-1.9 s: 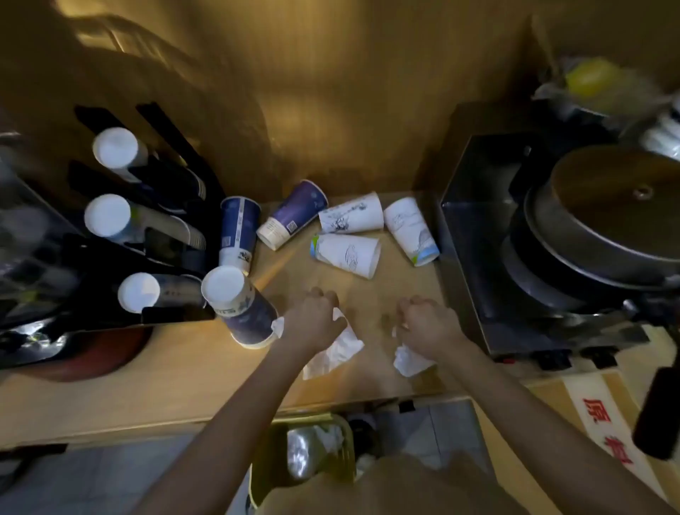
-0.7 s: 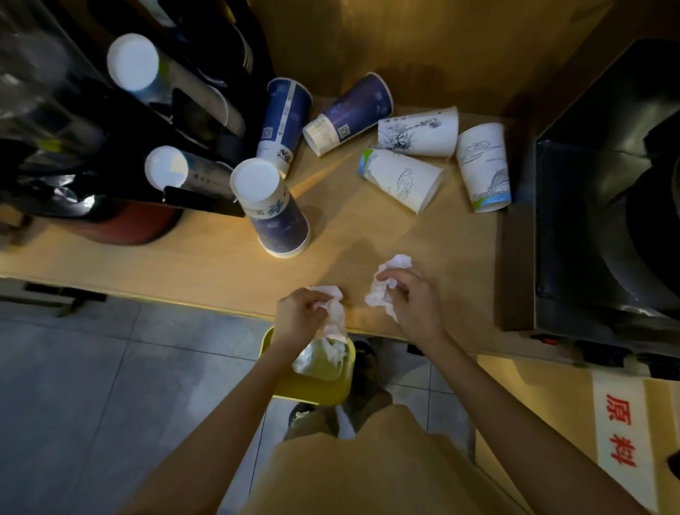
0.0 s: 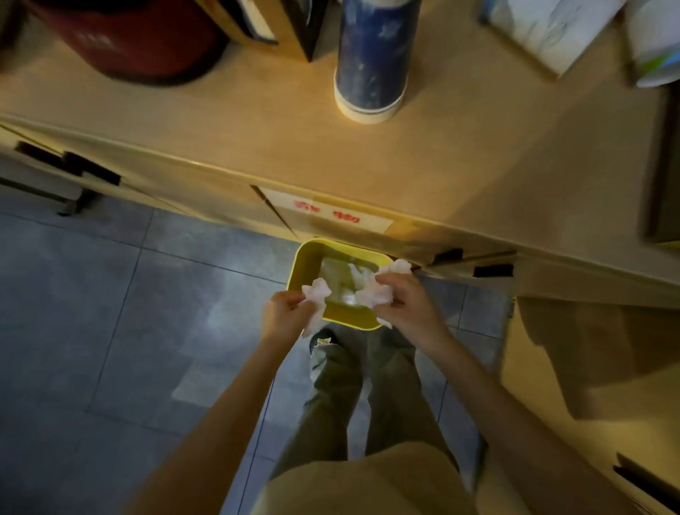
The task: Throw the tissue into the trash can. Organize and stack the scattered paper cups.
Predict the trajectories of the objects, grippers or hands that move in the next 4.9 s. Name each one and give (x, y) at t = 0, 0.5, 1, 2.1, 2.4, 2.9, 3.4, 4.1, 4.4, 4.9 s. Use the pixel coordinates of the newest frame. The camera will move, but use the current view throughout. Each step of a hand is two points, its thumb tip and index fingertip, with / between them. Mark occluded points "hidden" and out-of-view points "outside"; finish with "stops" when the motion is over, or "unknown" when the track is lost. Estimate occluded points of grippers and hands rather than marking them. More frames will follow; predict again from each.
large crumpled white tissue: (316, 301) (322, 300) (337, 272) (337, 272) (337, 272) hidden hidden hidden hidden hidden
small crumpled white tissue: (378, 290) (366, 298) (360, 288) (360, 288) (360, 288) hidden hidden hidden hidden hidden
blue paper cup: outside outside outside outside outside outside outside outside outside (503, 27)
left hand: (320, 302)/(315, 318) (313, 296)/(316, 297) (324, 305)/(321, 289) (407, 89)/(404, 102) outside outside outside outside outside outside
right hand: (373, 308)/(371, 282) (370, 294)/(360, 292) (354, 302)/(351, 288) (476, 100)/(464, 117) outside outside outside outside outside (475, 61)/(526, 7)

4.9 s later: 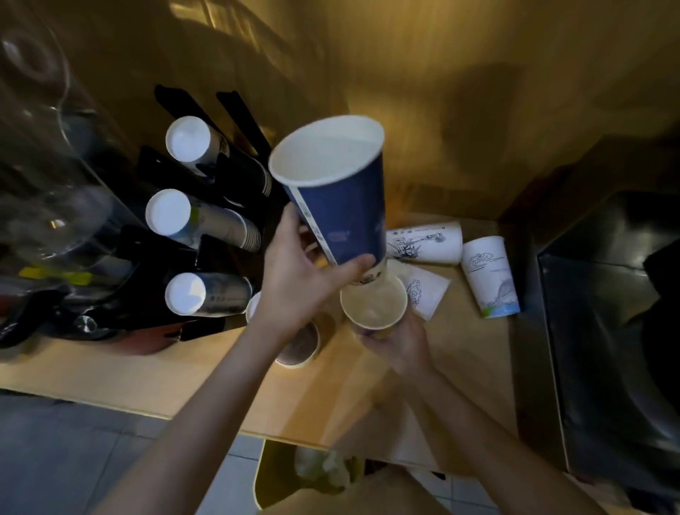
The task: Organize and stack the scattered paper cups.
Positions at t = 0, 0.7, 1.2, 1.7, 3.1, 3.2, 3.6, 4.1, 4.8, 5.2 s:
blue paper cup with white stripe: (340, 202) (374, 296) stops
blue paper cup: (374, 306) (366, 322) stops
white printed paper cup: (421, 289) (421, 289) (421, 289) (421, 289) (462, 287) (474, 292) (455, 323) (443, 330) (446, 335) (449, 333)
white printed paper cup: (490, 276) (490, 276) (490, 276) (490, 276) (490, 276) (485, 261) (500, 263) (509, 278) (453, 324) (454, 322)
left hand: (373, 260)/(328, 200) (391, 330)/(342, 274) (392, 330)/(345, 275) (396, 333)/(350, 266) (474, 312)/(460, 261) (487, 321)/(463, 267) (481, 353)/(442, 302) (468, 357)/(432, 308) (469, 362)/(434, 318) (479, 359)/(435, 312)
right hand: (355, 336)/(385, 295) (377, 301)/(369, 305) (364, 338)/(381, 298) (385, 338)/(401, 292) (481, 303)/(506, 270) (483, 302)/(506, 271) (481, 297)/(533, 263) (462, 325)/(508, 280) (440, 362)/(486, 297) (452, 328)/(473, 307)

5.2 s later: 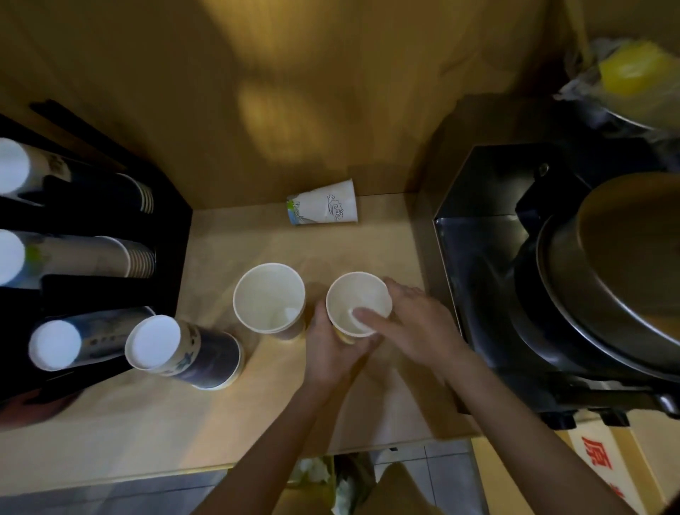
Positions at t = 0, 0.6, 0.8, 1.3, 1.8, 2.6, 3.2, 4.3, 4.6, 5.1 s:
white printed paper cup: (357, 314) (357, 300) (357, 297) (356, 298) (356, 302) (352, 323) (355, 327) (288, 371) stops
white printed paper cup: (323, 204) (323, 204) (323, 204) (321, 193) (341, 178) (350, 312) (356, 314) (356, 302) stops
blue floral paper cup: (184, 351) (184, 351) (184, 351) (184, 351) (184, 351) (184, 351) (184, 351) (187, 355) (196, 327) (240, 326)
left hand: (383, 333)/(343, 297) (390, 335)/(330, 273) (381, 332)/(335, 274) (379, 334)/(337, 274) (378, 335)/(338, 277) (380, 336)/(345, 289) (377, 346)/(332, 296) (165, 393)/(153, 369) (152, 386)/(144, 350) (114, 421)/(65, 339)
right hand: (354, 310)/(378, 283) (349, 206)/(354, 231) (337, 195)/(345, 219) (334, 192)/(340, 211) (347, 192)/(390, 166) (353, 339)/(379, 275) (358, 329)/(383, 283) (144, 365)/(145, 309) (173, 320)/(187, 266) (282, 284)/(284, 271)

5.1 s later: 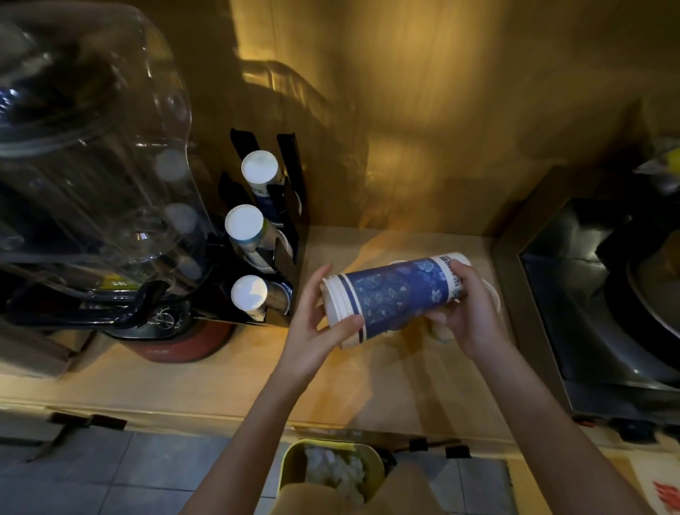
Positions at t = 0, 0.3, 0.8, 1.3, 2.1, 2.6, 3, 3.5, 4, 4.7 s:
blue floral paper cup: (398, 295) (393, 301) (485, 220) (457, 208) (438, 254) (407, 284) hidden hidden hidden (413, 282)
blue paper cup with white stripe: hidden hidden (352, 307) (324, 295) (325, 291) (337, 293) (371, 289) (379, 299) (392, 291) (462, 202)
left hand: (363, 320)/(336, 265) (350, 316)/(327, 278) (315, 317)/(338, 320) (298, 316)/(330, 315) (296, 312)/(331, 312) (307, 310)/(338, 312) (328, 298)/(339, 292) (328, 299)/(336, 296) (344, 293)/(346, 299) (294, 305)/(324, 305)
right hand: (446, 264)/(435, 261) (440, 265)/(433, 265) (541, 188)/(556, 163) (506, 221)/(488, 218) (400, 300)/(426, 261) (402, 310)/(424, 259) (379, 331)/(339, 267) (385, 317)/(357, 279) (396, 320)/(367, 276) (436, 239)/(476, 180)

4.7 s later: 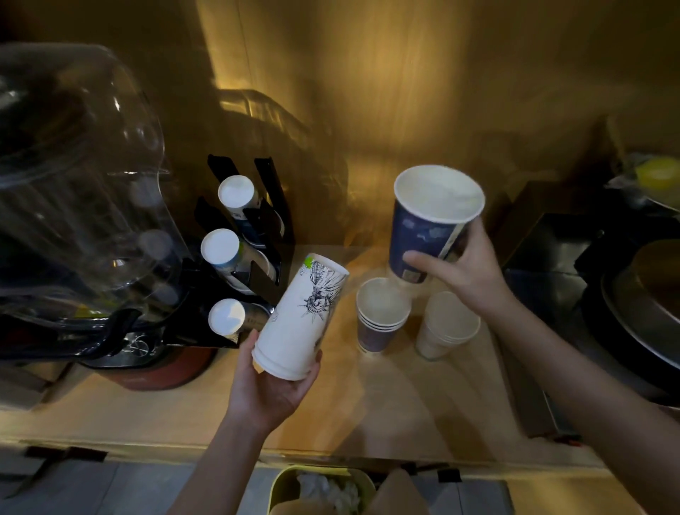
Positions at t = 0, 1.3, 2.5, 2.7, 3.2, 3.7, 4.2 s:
white printed paper cup: (443, 329) hidden (465, 311) (463, 318) (459, 326) (463, 330) (461, 265)
blue paper cup with white stripe: (430, 223) hidden (384, 300) stops
nested white printed paper cups: (301, 316) (403, 288) (462, 302) (459, 311) (458, 318) (462, 321) (427, 276)
left hand: (266, 329)/(299, 328) (384, 270)/(365, 248) (484, 327)/(467, 285) (480, 340)/(462, 291) (481, 345)/(464, 286) (474, 347)/(468, 291) (459, 302)/(420, 222)
right hand: (403, 261)/(442, 201) (430, 328)/(435, 266) (438, 337)/(463, 294) (439, 348)/(468, 303) (449, 355)/(457, 331) (459, 329)/(441, 326) (473, 267)/(420, 265)

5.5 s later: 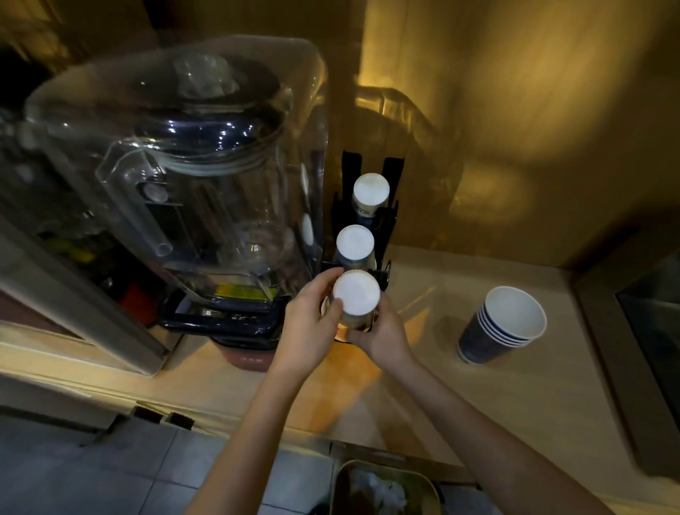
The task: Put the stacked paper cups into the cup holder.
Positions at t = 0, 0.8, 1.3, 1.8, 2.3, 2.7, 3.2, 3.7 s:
blue paper cup: (491, 334) (491, 334) (491, 334) (508, 335) (516, 303) (517, 224) (433, 129) (381, 146)
blue paper cup with white stripe: (513, 315) (513, 315) (513, 315) (523, 315) (535, 284) (505, 239) hidden hidden
left hand: (338, 299)/(342, 268) (335, 319)/(343, 291) (454, 301)/(452, 296) (540, 347)/(519, 278) (555, 313)/(524, 245) (541, 254)/(481, 200) (428, 172)/(400, 148) (420, 117)/(374, 70)
right hand: (340, 331)/(359, 286) (367, 310)/(364, 292) (469, 367)/(456, 362) (521, 337)/(483, 340) (527, 297)/(501, 298) (528, 225)/(473, 236) (416, 187)/(427, 147) (371, 193)/(379, 141)

